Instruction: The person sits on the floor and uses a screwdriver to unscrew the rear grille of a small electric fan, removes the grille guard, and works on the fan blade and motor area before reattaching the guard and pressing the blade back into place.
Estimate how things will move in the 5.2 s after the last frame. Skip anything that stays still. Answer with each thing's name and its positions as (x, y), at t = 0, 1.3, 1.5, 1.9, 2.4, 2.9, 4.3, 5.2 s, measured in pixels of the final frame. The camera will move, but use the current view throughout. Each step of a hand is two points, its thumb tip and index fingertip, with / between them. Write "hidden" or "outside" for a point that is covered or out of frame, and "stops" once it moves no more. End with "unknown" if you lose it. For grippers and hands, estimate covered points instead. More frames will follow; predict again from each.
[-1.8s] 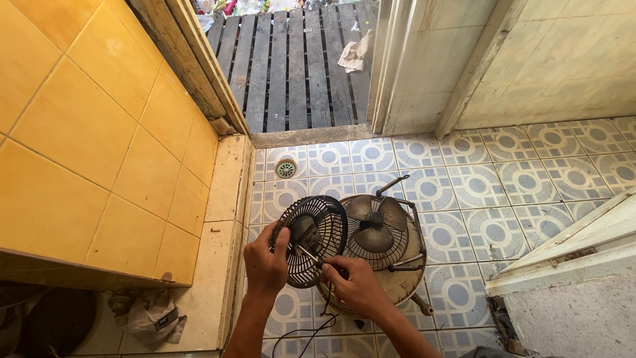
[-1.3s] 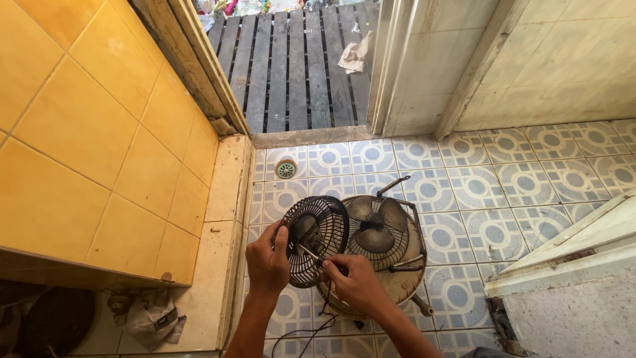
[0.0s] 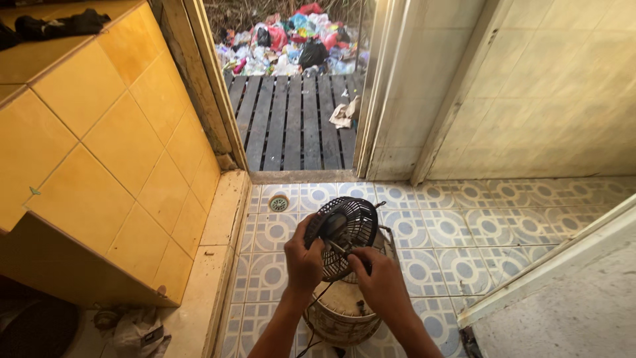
black fan rear grille with motor: (341, 237) (354, 177) (344, 203) (332, 231) (323, 236) (325, 232) (327, 244) (314, 244)
black-handled screwdriver: (347, 254) (361, 197) (349, 221) (331, 241) (328, 243) (336, 233) (339, 248) (324, 249)
left hand: (318, 240)/(319, 215) (315, 166)/(321, 157) (305, 195)/(311, 184) (299, 225)/(300, 214) (288, 228)/(295, 221) (295, 220)/(298, 214) (299, 234)/(297, 226) (286, 233)/(285, 226)
right hand: (353, 259)/(355, 256) (365, 210)/(364, 194) (358, 233)/(354, 217) (338, 243)/(341, 235) (329, 249)/(334, 240) (340, 237)/(340, 231) (345, 256)/(345, 246) (326, 250)/(332, 243)

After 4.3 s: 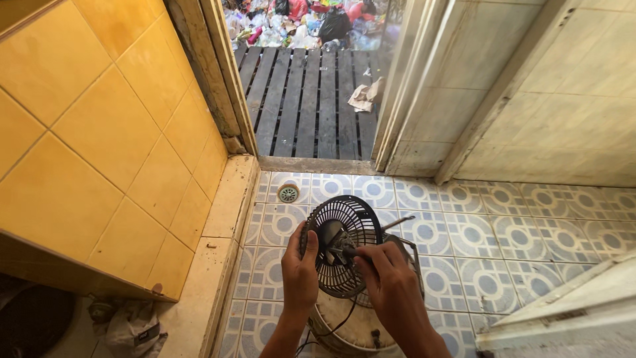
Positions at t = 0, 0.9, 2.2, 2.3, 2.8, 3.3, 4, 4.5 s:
black fan rear grille with motor: (341, 245) (326, 243) (341, 251) (340, 251) (334, 250) (335, 251) (337, 255) (340, 255)
black-handled screwdriver: (355, 254) (337, 251) (355, 266) (354, 263) (350, 257) (349, 261) (350, 266) (354, 260)
left hand: (310, 232)/(309, 221) (297, 230)/(296, 220) (308, 233)/(312, 224) (308, 232)/(311, 223) (306, 229)/(307, 220) (308, 233)/(307, 223) (313, 236)/(311, 226) (314, 234)/(312, 224)
right hand: (360, 262)/(361, 252) (339, 252)/(347, 245) (354, 265)/(357, 243) (351, 260)/(355, 251) (352, 258)/(360, 246) (350, 261)/(359, 262) (353, 263)/(359, 260) (356, 262)/(364, 255)

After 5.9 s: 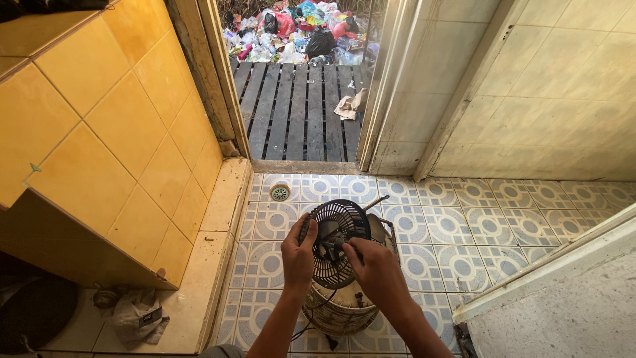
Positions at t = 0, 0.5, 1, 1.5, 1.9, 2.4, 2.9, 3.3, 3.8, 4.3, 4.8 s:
black fan rear grille with motor: (336, 243) (330, 241) (332, 239) (328, 236) (333, 241) (330, 239) (330, 240) (335, 250) (330, 247) (329, 248) (314, 232)
black-handled screwdriver: (348, 250) (342, 247) (342, 250) (341, 251) (345, 248) (343, 247) (341, 247) (343, 248) (337, 255) (337, 256) (346, 233)
left hand: (312, 222)/(312, 214) (313, 222)/(308, 213) (309, 217)/(308, 210) (306, 217)/(305, 210) (311, 220)/(310, 211) (308, 219)/(307, 211) (308, 219)/(307, 212) (311, 225)/(312, 220) (305, 223)/(306, 219) (304, 223)/(305, 219) (288, 210)/(289, 207)
right hand: (345, 246)/(349, 245) (345, 254)/(348, 247) (340, 256)/(342, 243) (336, 255)/(341, 247) (341, 253)/(345, 245) (339, 252)/(344, 242) (336, 256)/(341, 242) (341, 251)/(343, 246) (336, 261)/(337, 251) (334, 257)/(336, 253) (356, 241)/(353, 234)

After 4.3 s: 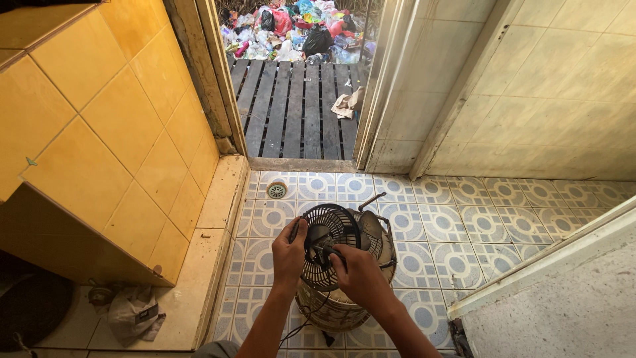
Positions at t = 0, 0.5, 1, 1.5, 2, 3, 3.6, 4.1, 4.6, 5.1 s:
black fan rear grille with motor: (326, 246) (311, 230) (277, 225) (287, 230) (302, 234) (313, 255) (315, 243) (322, 236) stops
black-handled screwdriver: (335, 253) (343, 233) (333, 254) (329, 263) (335, 269) (324, 282) stops
three-bladed fan propeller: (367, 231) (367, 231) (367, 231) (367, 231) (367, 231) (365, 227) (394, 207) (390, 223) (381, 228) (379, 244)
left hand: (301, 220)/(302, 217) (285, 208)/(286, 204) (241, 213)/(247, 210) (252, 215)/(259, 214) (268, 217)/(275, 216) (275, 234)/(290, 234) (275, 229)/(290, 227) (286, 219)/(290, 215) (294, 213)/(294, 207) (303, 218)/(299, 210)
right hand: (331, 255)/(333, 251) (353, 238)/(350, 232) (338, 265)/(344, 252) (329, 269)/(337, 264) (333, 268)/(344, 261) (358, 250)/(356, 234) (380, 218)/(388, 207) (379, 230)/(365, 223) (360, 235)/(359, 219) (349, 245)/(352, 226)

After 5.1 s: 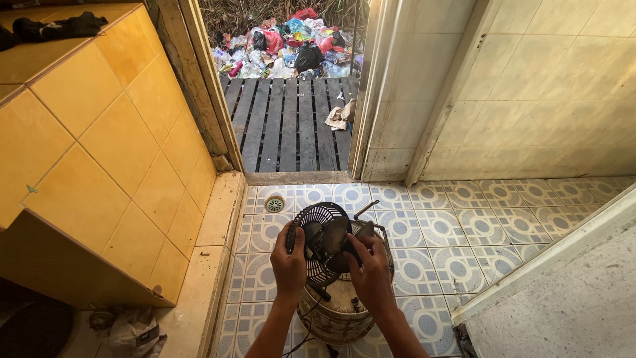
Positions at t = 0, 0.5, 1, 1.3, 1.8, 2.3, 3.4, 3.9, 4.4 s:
black fan rear grille with motor: (319, 245) (322, 243) (323, 245) (326, 244) (331, 245) (332, 245) (333, 245) (330, 245) (336, 244)
three-bladed fan propeller: (348, 244) (362, 229) (339, 237) (344, 238) (338, 238) (332, 243) (332, 243) (352, 233) (342, 242)
left hand: (299, 230)/(295, 222) (296, 224)/(293, 217) (291, 225)/(295, 223) (291, 223)/(296, 220) (297, 223)/(301, 217) (300, 223)/(304, 216) (301, 224)/(305, 217) (297, 224)/(302, 218) (304, 222)/(307, 215)
right hand: (346, 254)/(348, 235) (365, 239)/(365, 219) (346, 243)/(342, 224) (348, 241)/(344, 226) (350, 242)/(344, 229) (344, 247)/(340, 230) (343, 247)/(342, 231) (361, 242)/(355, 230) (358, 243)/(354, 231)

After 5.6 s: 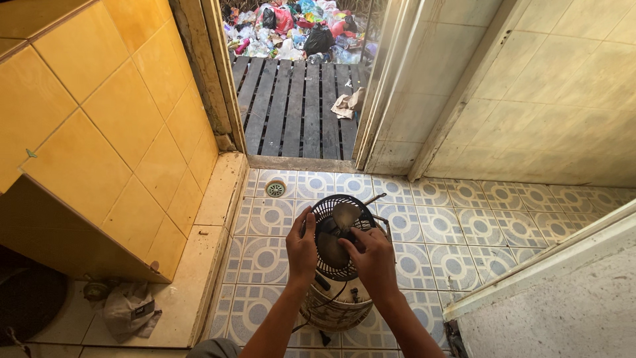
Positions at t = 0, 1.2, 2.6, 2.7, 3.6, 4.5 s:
black fan rear grille with motor: (340, 237) (339, 247) (335, 243) (335, 244) (303, 232) (308, 228)
three-bladed fan propeller: (339, 235) (339, 246) (336, 242) (336, 242) (303, 231) (307, 226)
left hand: (308, 217)/(312, 210) (338, 252)/(321, 220) (333, 247)/(318, 220) (333, 248)/(317, 223) (266, 211)/(280, 217) (269, 209)/(283, 214)
right hand: (342, 243)/(351, 229) (345, 249)/(359, 217) (341, 245)/(353, 216) (339, 247)/(352, 218) (337, 252)/(365, 216) (325, 262)/(358, 215)

